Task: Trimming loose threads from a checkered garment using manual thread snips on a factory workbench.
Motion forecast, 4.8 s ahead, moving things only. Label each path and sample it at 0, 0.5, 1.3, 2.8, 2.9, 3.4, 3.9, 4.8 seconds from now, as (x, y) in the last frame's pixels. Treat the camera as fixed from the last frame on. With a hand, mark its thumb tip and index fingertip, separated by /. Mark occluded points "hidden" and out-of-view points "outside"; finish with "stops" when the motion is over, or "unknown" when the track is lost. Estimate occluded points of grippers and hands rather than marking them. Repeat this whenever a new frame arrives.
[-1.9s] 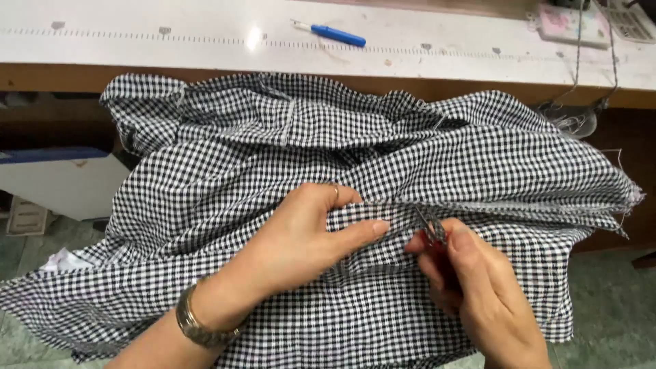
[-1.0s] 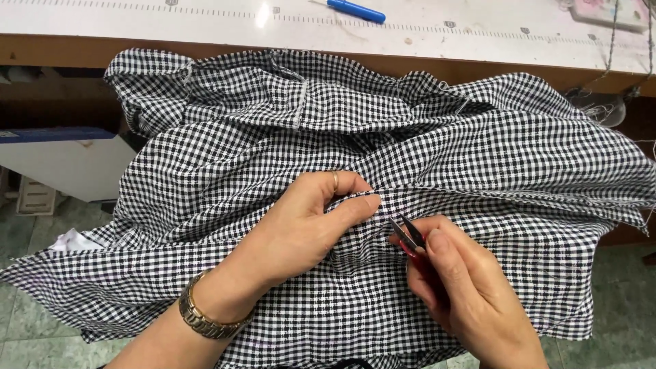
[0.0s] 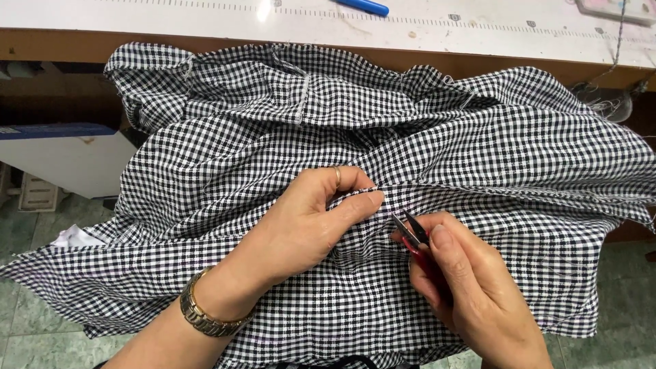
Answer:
right hand: (434, 228)/(403, 245) (437, 227)/(405, 247) (432, 229)/(402, 245) (432, 229)/(401, 237) (433, 228)/(400, 239) (431, 231)/(399, 232) (432, 232)/(396, 229) (422, 230)/(381, 243)

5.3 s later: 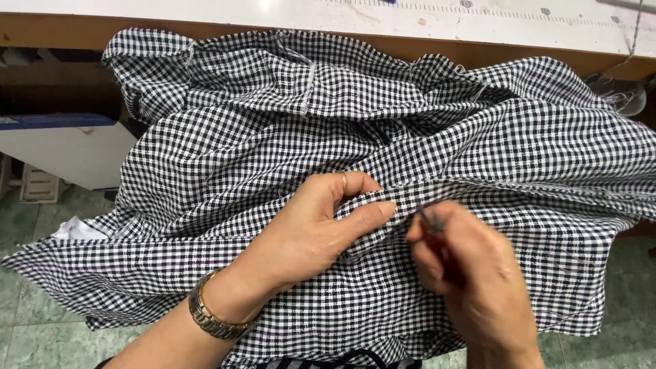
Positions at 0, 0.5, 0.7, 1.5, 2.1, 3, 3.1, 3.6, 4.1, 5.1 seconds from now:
black-and-white checkered garment: (359, 189) (360, 190) (359, 190) (366, 198) (365, 200) (364, 197) (363, 197) (363, 199) stops
red-handled thread snips: (435, 231) (420, 254) (449, 265) (572, 218) (447, 239) (495, 218) (503, 227) (448, 229) (501, 229) (449, 259)
left hand: (395, 205)/(388, 219) (388, 181)/(354, 218) (392, 187)/(364, 223) (415, 245)/(390, 205) (380, 201)/(370, 233) (381, 198)/(364, 238) (382, 199)/(365, 239) (387, 207)/(365, 244) (407, 197)/(414, 232) (402, 199)/(392, 238)
right hand: (443, 216)/(410, 241) (418, 221)/(399, 205) (406, 235)/(409, 225) (524, 195)/(512, 183) (432, 252)/(423, 215) (477, 229)/(472, 196) (468, 226)/(472, 202) (436, 228)/(421, 217) (454, 223)/(461, 223) (468, 254)/(437, 258)

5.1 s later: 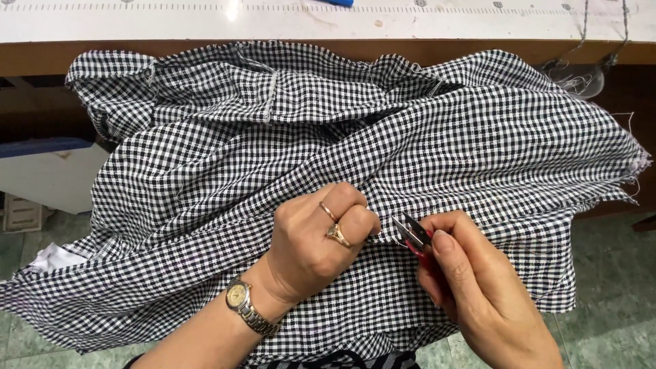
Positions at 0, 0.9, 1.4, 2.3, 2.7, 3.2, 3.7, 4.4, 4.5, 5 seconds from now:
red-handled thread snips: (420, 245) (420, 239) (410, 237) (450, 260) (432, 220) (458, 261) (433, 226) (417, 232) stops
left hand: (365, 191)/(358, 229) (375, 205)/(364, 231) (377, 215)/(361, 244) (368, 198)/(362, 227) (359, 207)/(346, 245) (370, 200)/(394, 185) (386, 180)/(346, 217) (385, 182)/(358, 217) stops
right hand: (436, 238)/(410, 246) (439, 231)/(416, 238) (428, 229)/(394, 245) (399, 247)/(405, 238) (394, 212)/(390, 222) (413, 271)/(413, 267) (425, 237)/(412, 246) (402, 240)/(407, 254) (404, 240)/(408, 254) (402, 241)/(403, 249)

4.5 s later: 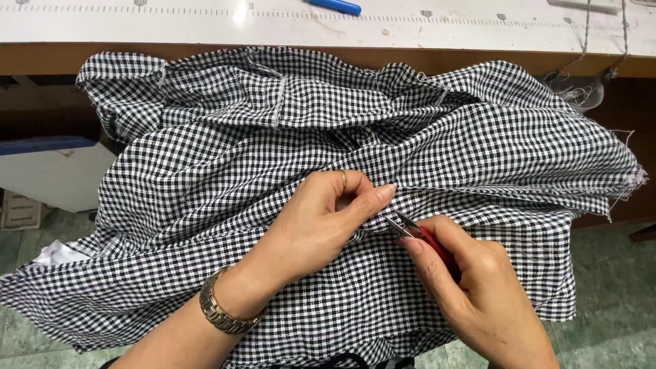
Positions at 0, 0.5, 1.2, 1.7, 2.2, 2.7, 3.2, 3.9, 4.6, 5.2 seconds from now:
red-handled thread snips: (422, 239) (419, 238) (441, 230) (469, 238) (461, 236) (441, 242) (437, 242) stops
left hand: (393, 189)/(366, 223) (392, 189)/(364, 223) (392, 191)/(371, 227) (396, 193)/(374, 225) (406, 198)/(405, 220) (403, 199)/(406, 222) (404, 198)/(403, 227) (404, 201)/(401, 227) (404, 199)/(388, 233) (406, 212)/(406, 228)
right hand: (409, 247)/(413, 261) (407, 248)/(408, 256) (380, 249)/(407, 200) (430, 223)/(434, 229) (480, 228)/(438, 234) (455, 236)/(423, 259) (453, 237)/(423, 262) (451, 236)/(428, 267) (450, 238)/(428, 261) (457, 233)/(421, 246)

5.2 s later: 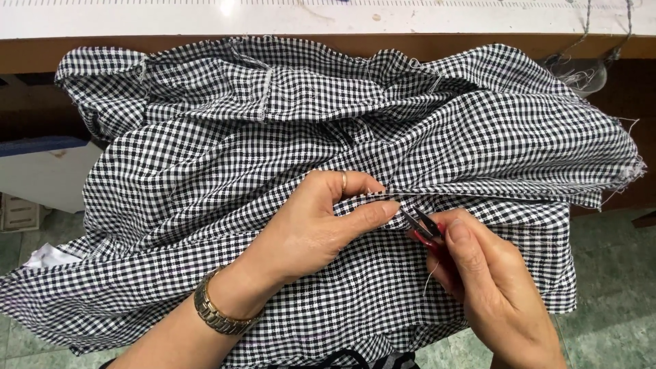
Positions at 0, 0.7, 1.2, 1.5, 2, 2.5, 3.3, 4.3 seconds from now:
red-handled thread snips: (432, 236) (430, 235) (427, 232) (453, 232) (431, 246) (463, 253) (561, 230) (461, 239)
left hand: (398, 204)/(398, 220) (398, 204)/(395, 219) (397, 209)/(405, 212) (394, 200)/(396, 212) (393, 185)/(382, 217) (399, 198)/(389, 225) (392, 177)/(395, 233) (383, 191)/(390, 236)
right hand: (453, 223)/(416, 238) (450, 225)/(419, 236) (439, 226)/(413, 221) (462, 213)/(426, 228) (398, 223)/(402, 206) (429, 232)/(442, 230) (510, 218)/(505, 205) (443, 247)/(434, 196)

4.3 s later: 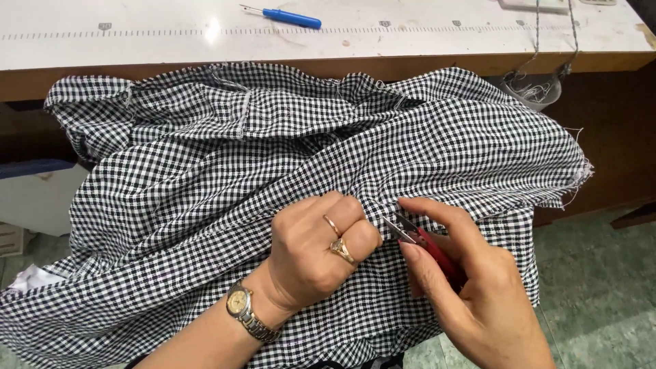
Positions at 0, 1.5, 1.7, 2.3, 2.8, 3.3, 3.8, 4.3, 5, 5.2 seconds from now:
red-handled thread snips: (424, 246) (447, 243) (449, 239) (441, 243) (436, 245) (434, 245) (432, 245) (432, 244) (427, 244) (421, 246)
left hand: (346, 204)/(356, 246) (363, 207)/(388, 229) (394, 195)/(408, 215) (379, 201)/(388, 234) (380, 210)/(388, 237) (378, 211)/(385, 241) (378, 214)/(383, 243) (380, 215)/(380, 246) (384, 222)/(382, 248) (383, 222)/(380, 250)
right hand: (408, 254)/(398, 206) (463, 234)/(438, 253) (467, 233)/(439, 247) (456, 237)/(433, 253) (451, 239)/(426, 251) (449, 239)/(424, 249) (447, 239)/(425, 251) (447, 237)/(424, 254) (443, 232)/(413, 258) (432, 232)/(405, 258)

